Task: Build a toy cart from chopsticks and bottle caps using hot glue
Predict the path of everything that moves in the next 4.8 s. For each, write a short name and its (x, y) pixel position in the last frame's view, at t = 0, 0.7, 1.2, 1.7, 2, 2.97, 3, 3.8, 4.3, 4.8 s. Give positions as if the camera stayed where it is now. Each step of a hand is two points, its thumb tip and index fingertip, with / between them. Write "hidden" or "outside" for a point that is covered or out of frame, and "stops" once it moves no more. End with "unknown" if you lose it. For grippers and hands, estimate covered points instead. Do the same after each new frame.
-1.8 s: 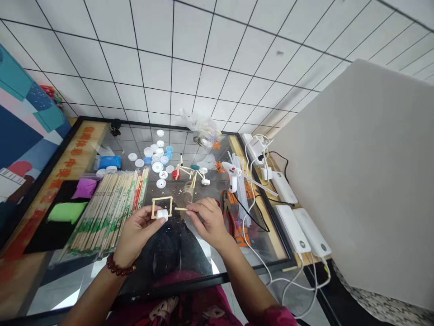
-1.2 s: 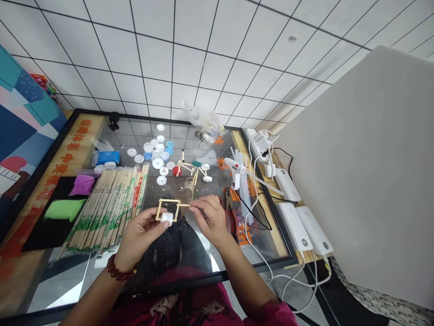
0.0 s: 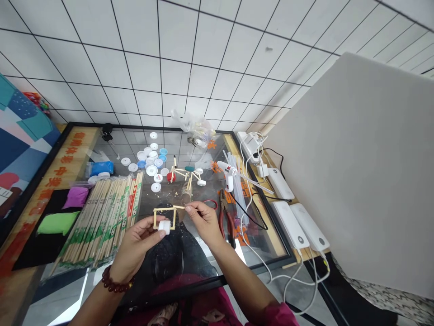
chopstick frame with white bottle-cap wheel: (164, 219) (163, 219) (158, 219) (153, 216) (148, 215) (170, 216) (171, 215) (173, 210) (173, 217) (173, 218)
short chopstick piece: (182, 207) (178, 211) (176, 215) (176, 217) (193, 202) (200, 205) (200, 205) (200, 205) hidden hidden
left hand: (165, 231)/(164, 219) (166, 229)/(162, 219) (162, 227)/(154, 218) (159, 223)/(150, 215) (154, 222)/(145, 214) (166, 224)/(162, 215) (167, 223)/(163, 215) (169, 217)/(171, 204) (170, 220)/(177, 212) (170, 216)/(173, 213)
right hand: (187, 207)/(184, 211) (180, 216)/(181, 216) (178, 220)/(182, 223) (180, 220)/(184, 226) (196, 203)/(196, 209) (176, 230)/(179, 219) (175, 230)/(179, 220) (185, 222)/(182, 217) (182, 210)/(179, 207) (180, 209)/(177, 208)

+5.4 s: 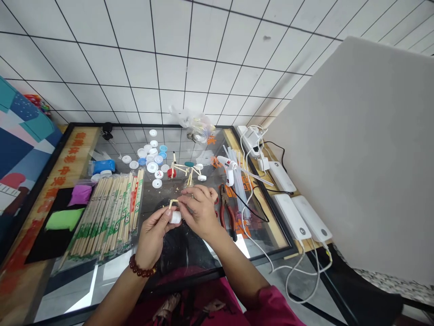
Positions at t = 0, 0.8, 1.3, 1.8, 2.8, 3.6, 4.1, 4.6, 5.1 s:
chopstick frame with white bottle-cap wheel: (175, 212) (173, 213) (173, 214) (173, 214) (177, 201) (177, 202) (174, 201) (177, 204) (181, 204)
left hand: (171, 211)/(173, 208) (169, 210)/(172, 206) (170, 212)/(173, 206) (170, 212)/(173, 206) (172, 201)/(171, 196) (177, 206)/(175, 196) (171, 206)/(178, 198) (175, 206)/(179, 202) (178, 208)/(179, 208)
right hand: (180, 203)/(177, 202) (182, 203)/(179, 199) (180, 204)/(177, 206) (180, 205)/(178, 207) (192, 206)/(192, 199) (186, 216)/(186, 206) unknown

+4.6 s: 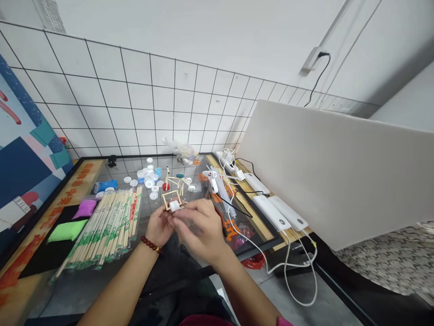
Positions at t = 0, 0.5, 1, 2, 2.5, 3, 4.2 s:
chopstick frame with white bottle-cap wheel: (173, 201) (176, 200) (177, 203) (168, 197) (164, 193) (175, 198) (155, 192)
left hand: (171, 204)/(175, 199) (174, 206)/(175, 203) (174, 207)/(179, 199) (171, 205)/(171, 194) (168, 202)/(164, 195) (172, 205)/(174, 197) (161, 199)/(153, 195)
right hand: (177, 227)/(173, 224) (176, 204)/(173, 201) (182, 209)/(181, 210) unknown

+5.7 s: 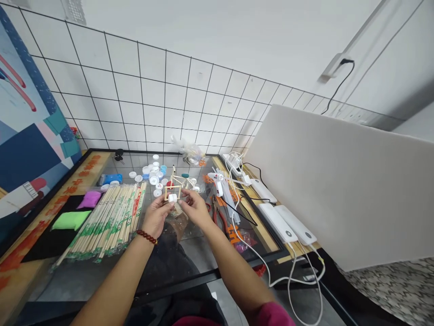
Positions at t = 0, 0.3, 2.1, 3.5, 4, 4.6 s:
chopstick frame with white bottle-cap wheel: (172, 194) (174, 195) (152, 198) (138, 214) (143, 211) (175, 195)
left hand: (175, 202)/(171, 194) (176, 203)/(172, 195) (159, 204)/(150, 202) (53, 280)/(69, 244) (135, 252)/(139, 238) (174, 220)/(169, 206)
right hand: (180, 202)/(180, 192) (176, 202)/(176, 198) (184, 197)/(183, 195) (140, 226)/(141, 209) (147, 221)/(144, 211) (171, 208)/(183, 194)

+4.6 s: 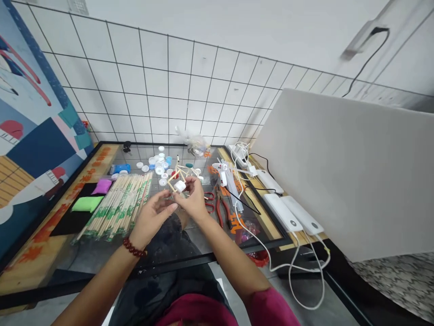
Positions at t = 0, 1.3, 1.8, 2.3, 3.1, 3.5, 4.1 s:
left hand: (176, 205)/(172, 192) (176, 189)/(174, 189) (174, 191)/(168, 183) (135, 176)/(126, 173) (142, 179)/(135, 174) stops
right hand: (174, 194)/(185, 181) (180, 189)/(181, 190) (183, 187)/(183, 190) (179, 184)/(178, 186) (181, 181)/(180, 182) (181, 181)/(180, 179) (209, 172)/(209, 168)

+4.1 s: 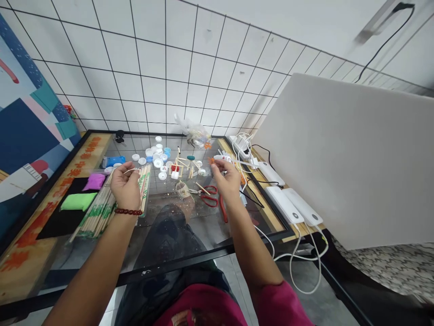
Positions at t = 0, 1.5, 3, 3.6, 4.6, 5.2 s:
short chopstick piece: (203, 188) (201, 185) (178, 202) (178, 200) (187, 197) (185, 192)
left hand: (139, 171)/(131, 166) (130, 170)/(120, 163) (131, 167)/(122, 164) (170, 185)/(174, 181) (184, 197)/(184, 200) (184, 193)/(183, 190)
right hand: (214, 166)/(213, 161) (205, 188)/(206, 190) (183, 204)/(185, 205) (182, 203)/(183, 204) (191, 199)/(187, 199) (190, 198)/(188, 199)

